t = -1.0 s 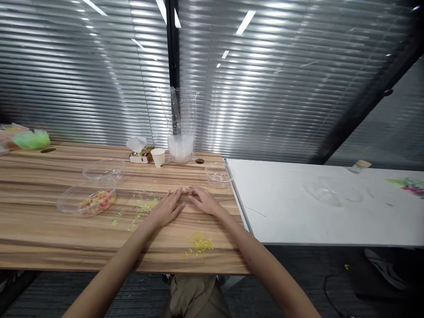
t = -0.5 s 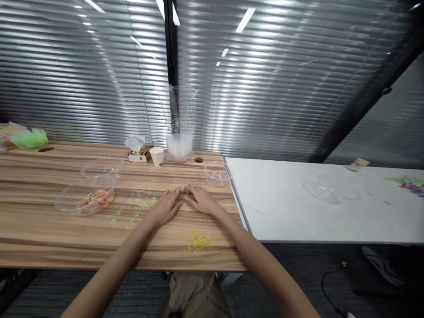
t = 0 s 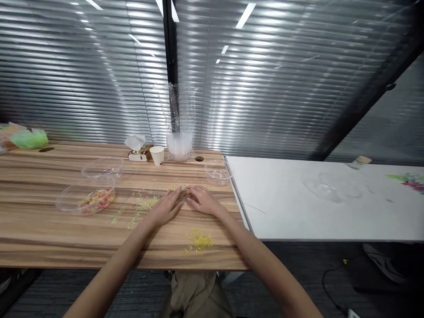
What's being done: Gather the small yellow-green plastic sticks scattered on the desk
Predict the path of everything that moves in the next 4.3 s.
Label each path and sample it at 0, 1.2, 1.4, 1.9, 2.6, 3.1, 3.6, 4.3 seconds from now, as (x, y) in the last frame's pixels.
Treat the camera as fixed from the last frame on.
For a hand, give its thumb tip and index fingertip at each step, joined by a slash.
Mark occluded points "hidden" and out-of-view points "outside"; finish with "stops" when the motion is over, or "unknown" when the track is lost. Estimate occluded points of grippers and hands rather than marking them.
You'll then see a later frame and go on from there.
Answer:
small yellow-green plastic sticks: (184, 193) (190, 197) (191, 197) (192, 198) (195, 202) (196, 206) (200, 212) (200, 218)
left hand: (183, 204)/(184, 189) (186, 209)/(193, 197) (188, 208)/(194, 195) (191, 209)/(195, 195) (193, 210)/(198, 201) (194, 214)/(200, 205) (197, 219)/(205, 213) (197, 221)/(204, 220)
right hand: (189, 200)/(186, 197) (196, 198)/(191, 197) (196, 199)/(190, 198) (196, 196)/(192, 197) (197, 194)/(193, 194) stops

